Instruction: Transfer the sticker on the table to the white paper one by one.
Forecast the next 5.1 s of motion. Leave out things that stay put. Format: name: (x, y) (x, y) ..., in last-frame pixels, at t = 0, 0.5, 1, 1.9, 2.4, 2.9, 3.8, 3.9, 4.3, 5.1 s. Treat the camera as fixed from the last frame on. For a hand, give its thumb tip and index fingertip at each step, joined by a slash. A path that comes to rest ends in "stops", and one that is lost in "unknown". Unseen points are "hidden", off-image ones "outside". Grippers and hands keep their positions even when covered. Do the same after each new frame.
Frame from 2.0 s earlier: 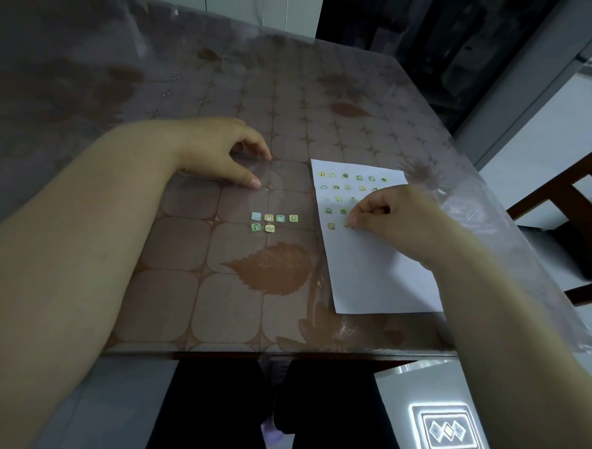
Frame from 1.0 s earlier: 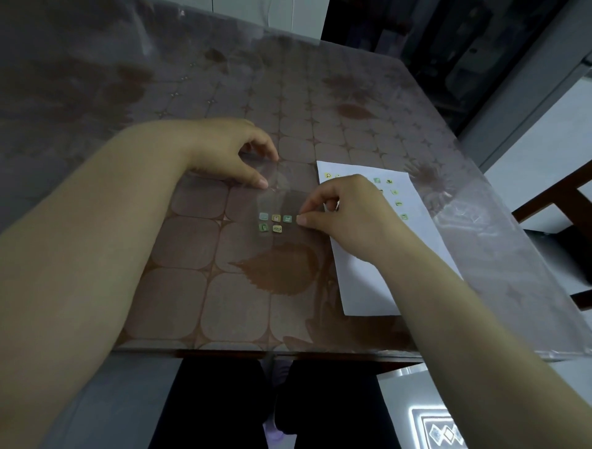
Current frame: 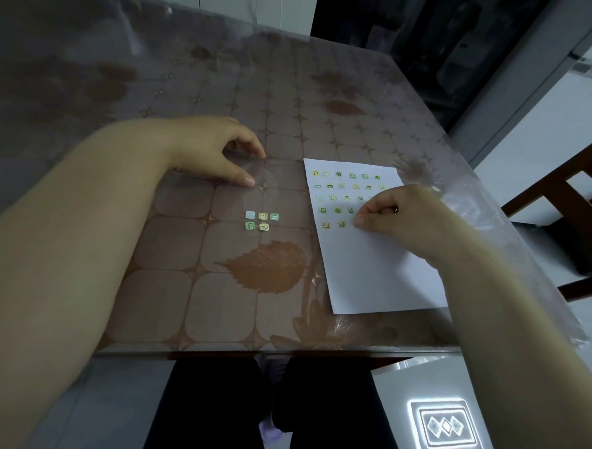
teal-green square sticker: (275, 217) (275, 217) (274, 217) (372, 225) hidden hidden (371, 226) stops
peach-yellow square sticker: (263, 216) (263, 216) (263, 216) (263, 216) (263, 216) (262, 216) (385, 226) stops
pale blue square sticker: (250, 215) (250, 215) (250, 215) (250, 215) (250, 215) (250, 215) (250, 215) (250, 215) (250, 215) (305, 192)
right hand: (352, 219)/(354, 222) (292, 196)/(296, 201) (271, 208)/(272, 216) (365, 219)/(367, 225) (299, 201)/(309, 203) (260, 207)/(264, 212) (380, 221)/(380, 229) (379, 222)/(378, 229) (373, 221)/(384, 206) (304, 187)/(309, 199)

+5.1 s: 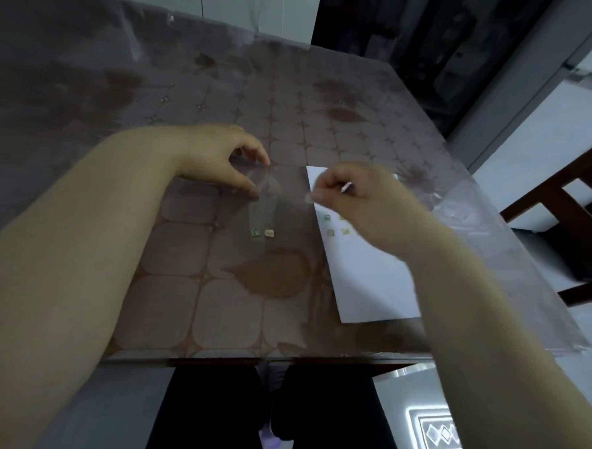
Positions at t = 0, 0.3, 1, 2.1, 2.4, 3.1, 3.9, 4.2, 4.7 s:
pale blue square sticker: (309, 198) (408, 232) (400, 232) hidden hidden hidden hidden hidden hidden
pale yellow square sticker: (269, 233) (269, 233) (269, 233) (351, 228) (338, 247) (336, 251) stops
green square sticker: (255, 232) (255, 232) (255, 232) (255, 232) (255, 232) (255, 232) (343, 217) (357, 244) (350, 250)
left hand: (261, 195)/(274, 164) (261, 195)/(273, 165) (259, 195)/(273, 165) (262, 212)/(280, 162) stops
right hand: (309, 194)/(314, 205) (410, 229)/(409, 239) (396, 233)/(422, 224) (349, 214)/(350, 228) (338, 238)/(339, 250) (320, 234)/(345, 230) (340, 207)/(342, 219) (353, 236)/(354, 244) (345, 245)/(355, 238)

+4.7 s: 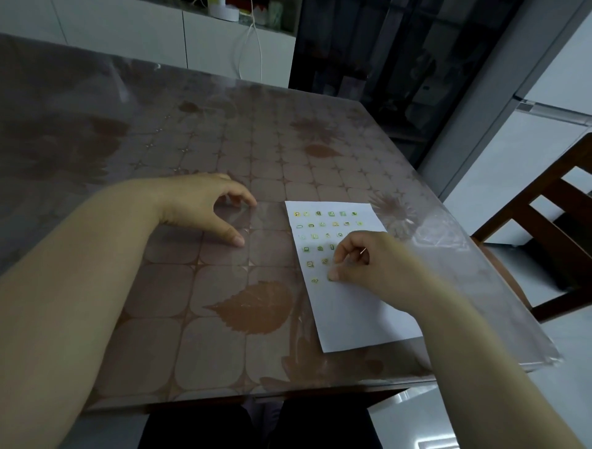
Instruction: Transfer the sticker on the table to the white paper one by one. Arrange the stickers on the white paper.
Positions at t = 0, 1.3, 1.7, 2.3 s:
white paper sheet: (357, 289) (358, 267) (365, 269) (363, 270)
left hand: (246, 245)/(263, 206) (263, 204)/(291, 206) (273, 209)/(291, 212) (256, 209)/(310, 215)
right hand: (324, 275)/(333, 268) (337, 212)/(287, 208) (347, 206)/(305, 204) (347, 210)/(309, 213)

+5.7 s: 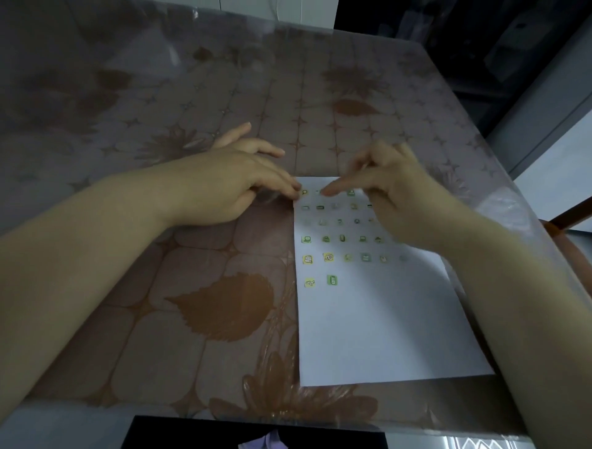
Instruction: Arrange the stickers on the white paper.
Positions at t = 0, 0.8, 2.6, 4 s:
left hand: (260, 179)/(302, 183) (252, 186)/(303, 190) (264, 185)/(300, 190) (260, 185)/(306, 195)
right hand: (368, 181)/(318, 183) (373, 192)/(315, 200) (410, 186)/(348, 197) (361, 210)/(290, 211)

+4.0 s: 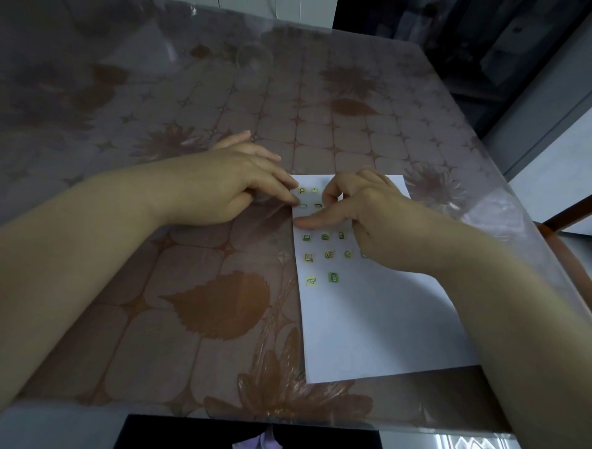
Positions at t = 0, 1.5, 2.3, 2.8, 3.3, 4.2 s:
left hand: (257, 184)/(302, 194) (272, 188)/(289, 184) (258, 188)/(299, 206) unknown
right hand: (357, 210)/(287, 210) (409, 178)/(346, 184) (413, 189)/(358, 202) (368, 202)/(381, 138) (316, 196)/(340, 135) (314, 212)/(343, 141)

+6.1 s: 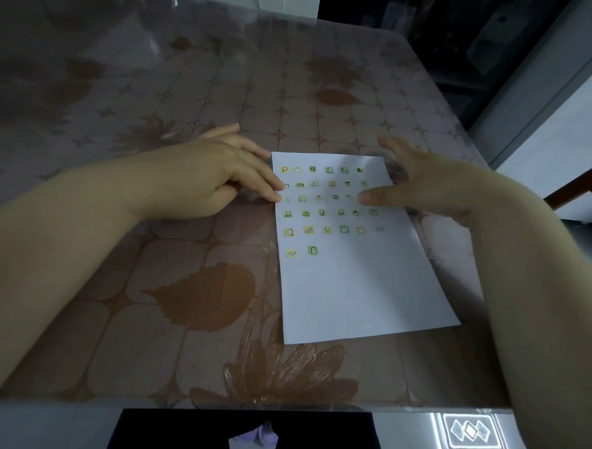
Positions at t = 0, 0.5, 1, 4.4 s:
right hand: (350, 203)/(371, 140) (359, 192)/(382, 132) (371, 166)/(391, 113) (371, 230)/(373, 149)

